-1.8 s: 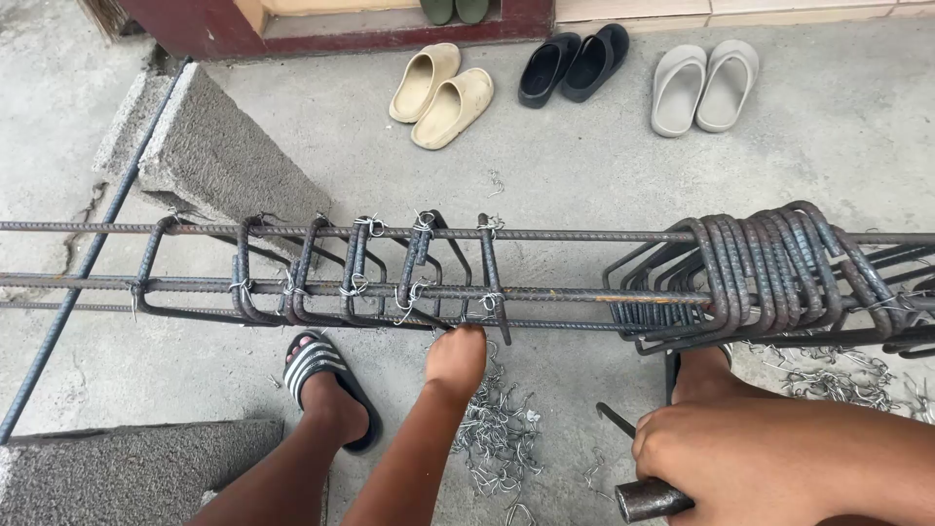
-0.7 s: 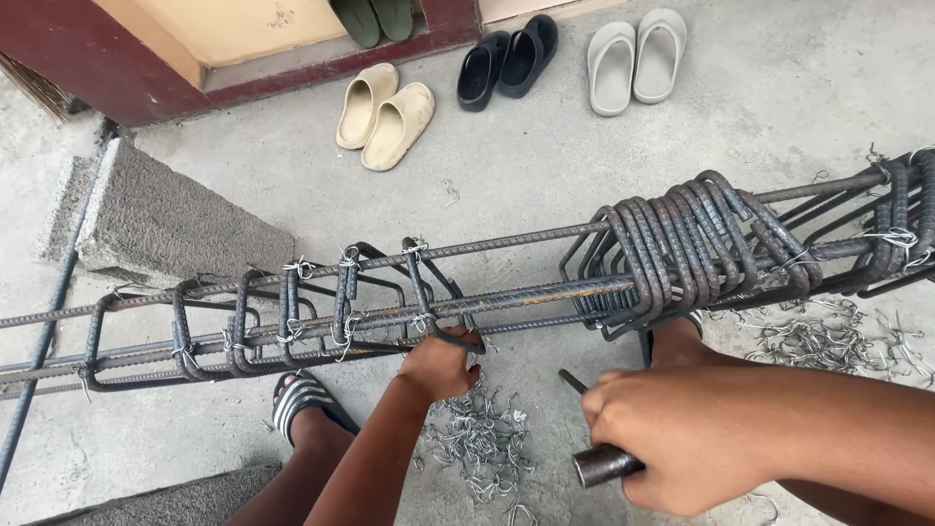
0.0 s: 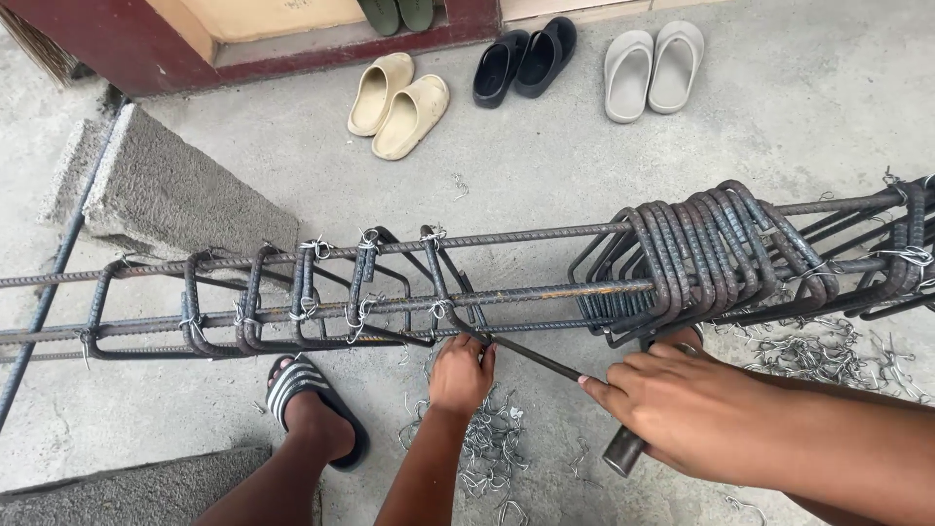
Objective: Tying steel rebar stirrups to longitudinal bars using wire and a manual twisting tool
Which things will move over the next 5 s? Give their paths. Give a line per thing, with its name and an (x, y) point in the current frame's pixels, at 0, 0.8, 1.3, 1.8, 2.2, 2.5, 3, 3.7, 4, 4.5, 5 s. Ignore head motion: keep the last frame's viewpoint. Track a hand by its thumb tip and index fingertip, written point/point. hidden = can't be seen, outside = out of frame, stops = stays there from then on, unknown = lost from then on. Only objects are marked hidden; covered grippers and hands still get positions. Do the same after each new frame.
T-handle steel wire twisting hook: (576, 377) (569, 377) (557, 382) (551, 381) (543, 374) (541, 372) (542, 370) (540, 373) (539, 374) (540, 372) (540, 386)
piece of silver tie wire: hidden hidden (483, 344) (477, 350) (477, 333) (483, 341) (485, 333) (480, 334) (484, 342) (482, 364) (486, 355)
left hand: (490, 347)/(483, 345) (495, 349)/(489, 345) (486, 359)/(485, 355) (487, 352)/(485, 341) (486, 340)/(477, 329) (488, 350)/(480, 330) (494, 345)/(490, 337) (479, 326)/(482, 338) (477, 330)/(479, 340) (472, 348)/(476, 354) (480, 346)/(483, 349)
right hand: (647, 421)/(594, 380) (638, 402)/(589, 371) (626, 420)/(576, 381) (608, 401)/(568, 376) (602, 394)/(562, 368) (592, 394)/(574, 377) (590, 388)/(572, 376) (590, 384)/(574, 376) (592, 384)/(574, 377) (596, 394)/(571, 374) (603, 422)/(562, 383)

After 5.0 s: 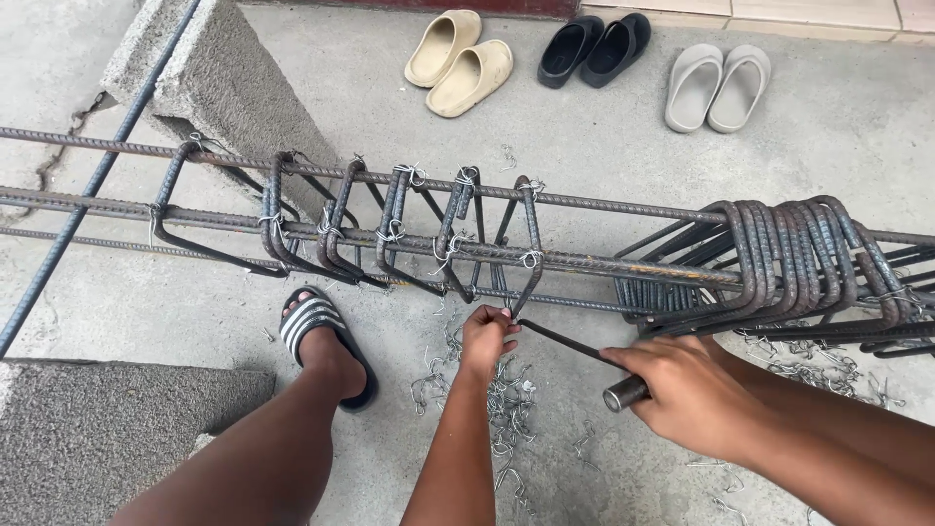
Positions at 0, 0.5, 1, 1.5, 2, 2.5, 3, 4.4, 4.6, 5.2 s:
T-handle steel wire twisting hook: (590, 352) (591, 366) (590, 376) (620, 425) (529, 454) stops
piece of silver tie wire: (510, 324) (512, 317) (517, 313) (503, 291) (480, 324) (513, 363) (524, 374) (538, 368) (534, 370) (518, 398)
left hand: (505, 314)/(508, 317) (502, 307)/(509, 313) (504, 308)/(513, 307) (505, 295)/(510, 294) (473, 320)/(477, 316) (494, 339)/(513, 357) (517, 364)/(521, 377) (542, 372)/(535, 395) (524, 370)/(532, 389) (513, 340)/(566, 376)
right hand: (644, 396)/(607, 355) (642, 435)/(612, 392) (640, 446)/(606, 413) (665, 435)/(638, 407) (561, 409)/(559, 385) (530, 352)/(522, 350) (535, 384)/(540, 391) (540, 361)/(545, 375) (543, 365)/(547, 382) (526, 397)/(521, 403)

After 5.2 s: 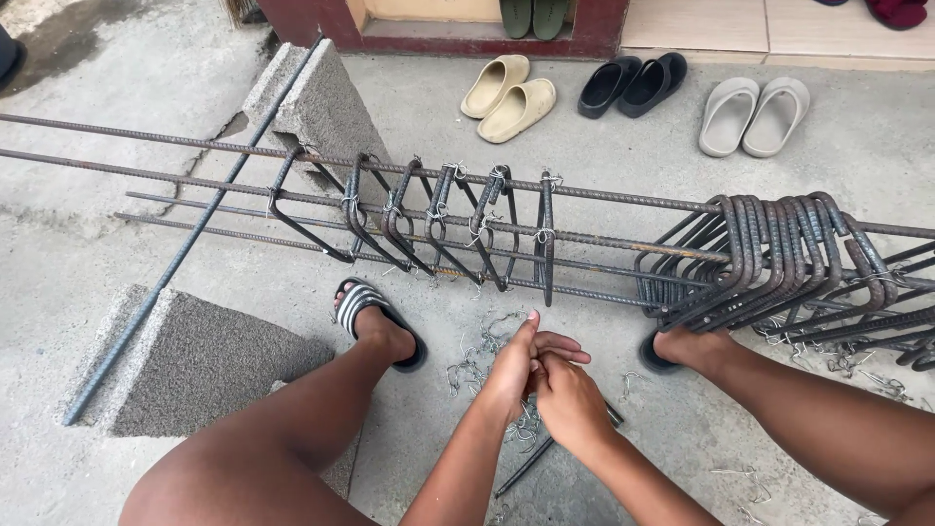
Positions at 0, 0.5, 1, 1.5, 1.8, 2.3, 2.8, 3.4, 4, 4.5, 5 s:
piece of silver tie wire: (535, 368) (537, 362) (568, 353) (558, 356) (564, 347) (605, 300) (565, 272) (558, 283) (552, 288) (554, 293) (559, 294)
left hand: (531, 313)/(578, 349) (517, 316)/(569, 325) (551, 345)/(558, 335) (542, 340)/(546, 341) (545, 337)/(547, 332) (545, 319)/(544, 318) (555, 310)/(548, 311) (550, 307)/(542, 310) (556, 307)/(551, 305) (562, 300)/(553, 290) (572, 306)/(560, 301)
right hand: (543, 370)/(539, 378) (538, 364)/(531, 366) (559, 341)/(554, 358) (579, 333)/(561, 356) (569, 356)/(563, 367) (612, 321)/(607, 323) (573, 278)/(575, 284) (567, 286)/(572, 293) (561, 280)/(557, 287) (563, 284)/(561, 287) (574, 285)/(573, 289)

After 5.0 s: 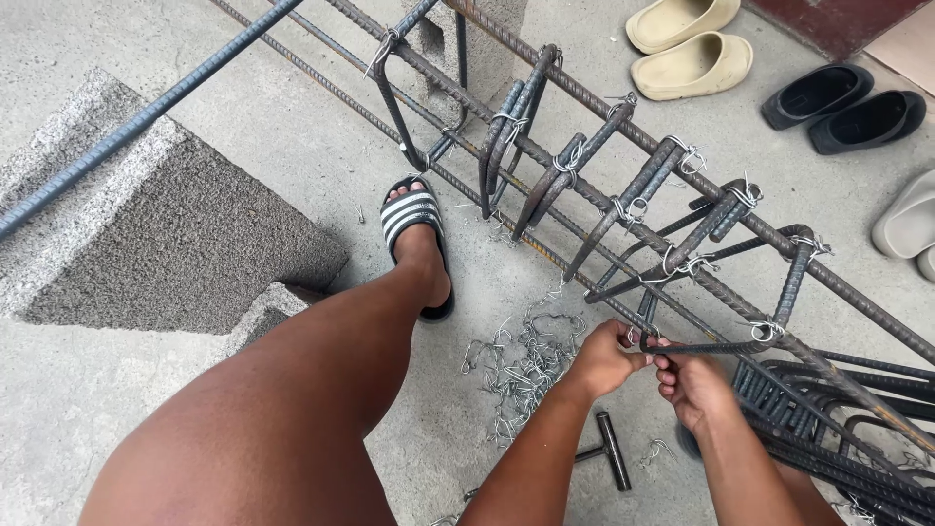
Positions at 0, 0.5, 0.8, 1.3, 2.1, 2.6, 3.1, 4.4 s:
piece of silver tie wire: (640, 339) (643, 344) (639, 340) (630, 344) (630, 352) (621, 355) (617, 358) (603, 351)
left hand: (649, 361)/(634, 345) (647, 361)/(630, 348) (641, 352)/(623, 344) (623, 353)/(610, 341) (637, 365)/(613, 359) (628, 354)/(597, 354) (626, 356)/(599, 356) (603, 350)/(591, 360)
right hand: (665, 342)/(660, 344) (667, 348)/(659, 366) (662, 355)/(654, 371) (648, 334)/(637, 356) (648, 359)/(647, 365) (624, 363)/(629, 368) (608, 361)/(614, 362) (607, 354)/(615, 364)

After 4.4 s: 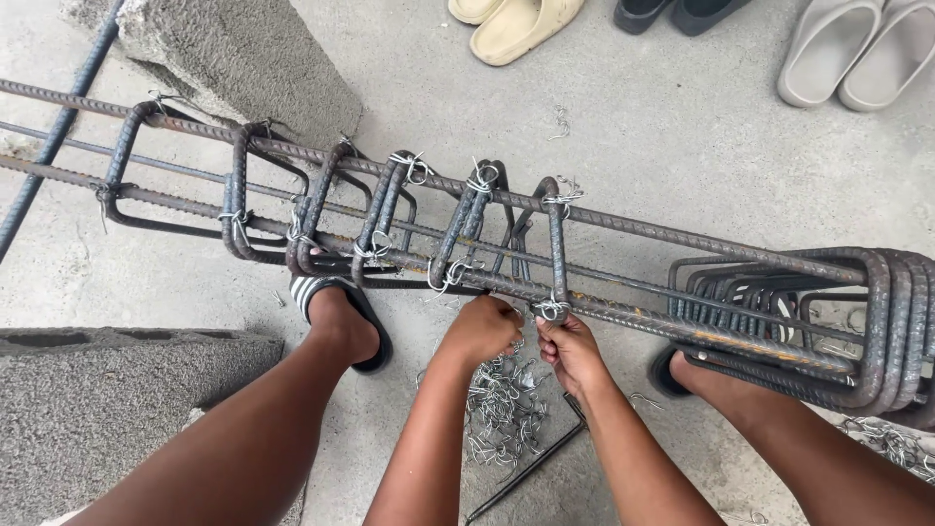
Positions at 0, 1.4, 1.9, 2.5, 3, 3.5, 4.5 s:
T-handle steel wire twisting hook: (544, 456) (621, 451) (648, 403) (647, 383) (640, 384) (662, 371) (651, 444)
piece of silver tie wire: (526, 319) (530, 302) stops
left hand: (517, 324)/(517, 334) (522, 301)/(536, 311) stops
right hand: (536, 317)/(547, 323) (675, 458)/(647, 417) (737, 471)/(709, 411) (752, 452)/(710, 402) (741, 445)/(696, 394) (749, 436)/(726, 403) (723, 451)/(657, 387)

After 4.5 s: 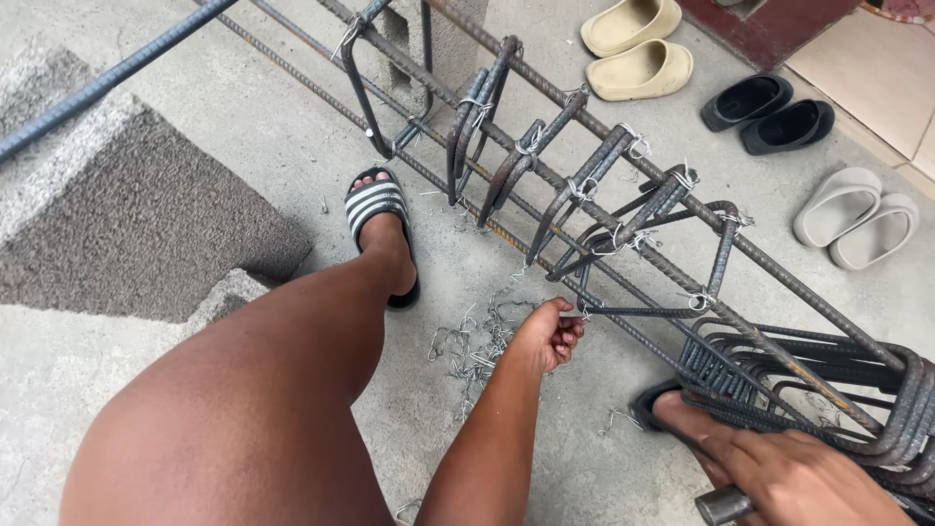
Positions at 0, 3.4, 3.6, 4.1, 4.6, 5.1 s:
T-handle steel wire twisting hook: (698, 453) (588, 432) (581, 409) (597, 404) (568, 400) (610, 451)
piece of silver tie wire: (577, 313) (588, 321) (589, 313) (596, 304) (596, 304) (583, 318)
left hand: (569, 308)/(579, 320) (576, 322)/(593, 329) (577, 319)/(593, 325) (566, 314)/(581, 315) (584, 333)/(593, 341) (578, 320)/(582, 326)
right hand: (732, 488)/(695, 420) (540, 504)/(604, 447) (527, 484)/(598, 429) (559, 474)/(600, 416) (527, 477)/(578, 419) outside/(622, 483)

